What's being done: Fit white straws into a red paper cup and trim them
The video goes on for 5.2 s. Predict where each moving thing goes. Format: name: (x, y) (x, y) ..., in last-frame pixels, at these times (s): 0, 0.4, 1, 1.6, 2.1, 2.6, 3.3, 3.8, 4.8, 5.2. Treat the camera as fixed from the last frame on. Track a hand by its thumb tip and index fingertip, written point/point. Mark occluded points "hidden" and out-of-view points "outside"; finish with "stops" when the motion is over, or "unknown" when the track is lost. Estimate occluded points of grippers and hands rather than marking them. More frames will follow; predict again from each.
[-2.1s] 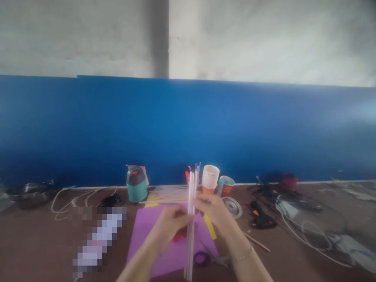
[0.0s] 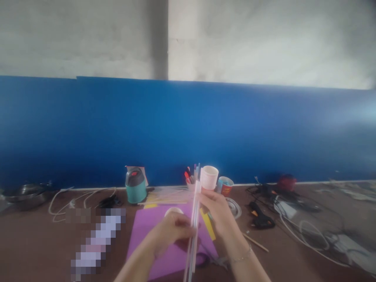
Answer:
left hand: (200, 232)/(199, 235) (196, 218)/(195, 228) (197, 219)/(195, 230) (198, 225)/(196, 235) (197, 228)/(197, 232) (197, 228)/(197, 233) (195, 225)/(194, 232) (194, 221)/(193, 229) (198, 227)/(197, 233) (198, 227)/(197, 234)
right hand: (197, 194)/(198, 203) (191, 199)/(196, 210) (189, 200)/(193, 212) (190, 198)/(193, 209) (190, 198)/(192, 207) (190, 198)/(194, 209) (192, 198)/(194, 180) (191, 199)/(192, 183) (192, 196)/(193, 192) (193, 194)/(193, 193)

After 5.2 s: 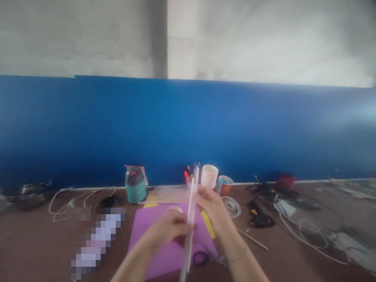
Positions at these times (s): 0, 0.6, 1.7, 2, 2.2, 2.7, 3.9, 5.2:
bunch of white straws: (190, 220) (190, 218) (197, 212) (197, 214) (197, 214) (199, 214) (190, 215) (174, 210)
left hand: (197, 226)/(196, 233) (192, 212)/(197, 223) (184, 229)/(185, 242) (182, 229)/(188, 240) (182, 229)/(190, 237) unknown
right hand: (192, 193)/(192, 192) (190, 195)/(190, 194) (198, 191)/(200, 189) (197, 193)/(198, 191) (197, 194)/(199, 192) (200, 191)/(200, 191) (189, 196)/(190, 195) (189, 215)/(184, 217)

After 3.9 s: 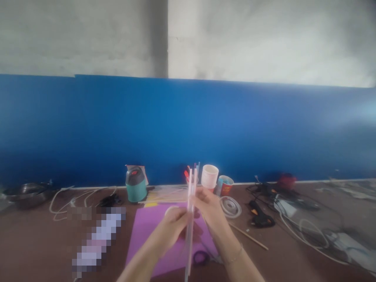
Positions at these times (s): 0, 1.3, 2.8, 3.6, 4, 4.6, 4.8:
bunch of white straws: (190, 215) (175, 209) (172, 212) (180, 213) (189, 215) (197, 215) (196, 222)
left hand: (194, 210)/(198, 217) (179, 197)/(179, 197) (179, 199)/(178, 206) (187, 211)/(188, 215) (193, 220)/(193, 227) (188, 238)/(189, 247) (198, 254)/(201, 270)
right hand: (189, 196)/(191, 194) (190, 215)/(184, 217) unknown

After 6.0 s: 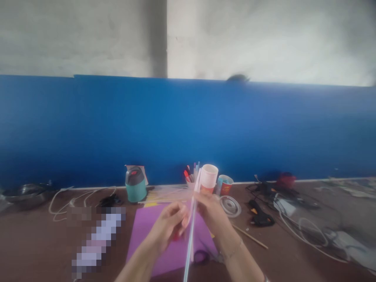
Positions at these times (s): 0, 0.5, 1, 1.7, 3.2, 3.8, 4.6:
bunch of white straws: (193, 211) (196, 214) (193, 213) (189, 215) (190, 216) (195, 221) (192, 203)
left hand: (187, 209)/(184, 217) (182, 202)/(184, 206) (192, 210)/(189, 216) (187, 218)/(183, 221) (188, 218)/(189, 226) (182, 220)/(191, 231) (177, 196)/(183, 202)
right hand: (194, 191)/(194, 199) (197, 190)/(196, 194) (189, 196)/(191, 204) (186, 198)/(189, 208) (189, 195)/(192, 204) (187, 210)/(190, 215) (196, 190)/(195, 200)

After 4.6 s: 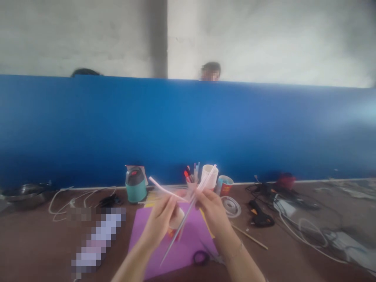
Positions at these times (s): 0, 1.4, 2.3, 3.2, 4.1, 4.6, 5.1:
bunch of white straws: (192, 204) (189, 216) (188, 218) (194, 216) (192, 216) stops
left hand: (177, 197)/(184, 202) (190, 208)/(194, 211) (195, 210)/(198, 215) (196, 224)/(195, 229) (193, 216)/(190, 225) (194, 219)/(190, 231) (196, 223)/(194, 228)
right hand: (196, 190)/(195, 200) (189, 196)/(190, 203) (185, 202)/(188, 211) (192, 197)/(191, 204) (187, 201)/(187, 209) stops

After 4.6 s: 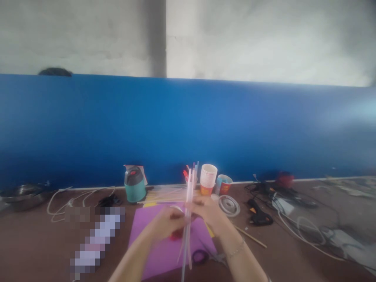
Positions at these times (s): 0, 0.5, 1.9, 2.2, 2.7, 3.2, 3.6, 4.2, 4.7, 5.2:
bunch of white straws: (188, 217) (188, 217) (190, 221) (190, 220) (191, 222) (185, 214) (162, 192) (160, 198) (163, 204) (168, 205)
left hand: (193, 218)/(189, 230) (194, 222)/(193, 227) (198, 223)/(197, 228) (200, 222)/(197, 227) (199, 226)/(200, 232) (190, 216)/(190, 203) (157, 186)/(161, 187) (158, 188)/(162, 185) (166, 190)/(168, 195) (166, 191)/(171, 189)
right hand: (184, 203)/(183, 209) (184, 202)/(185, 209) (187, 199)/(191, 209) (184, 201)/(188, 211) (188, 198)/(189, 208) (190, 191)/(190, 193) (186, 193)/(182, 192) (171, 211)/(174, 224) (165, 212)/(169, 239) (169, 218)/(172, 239)

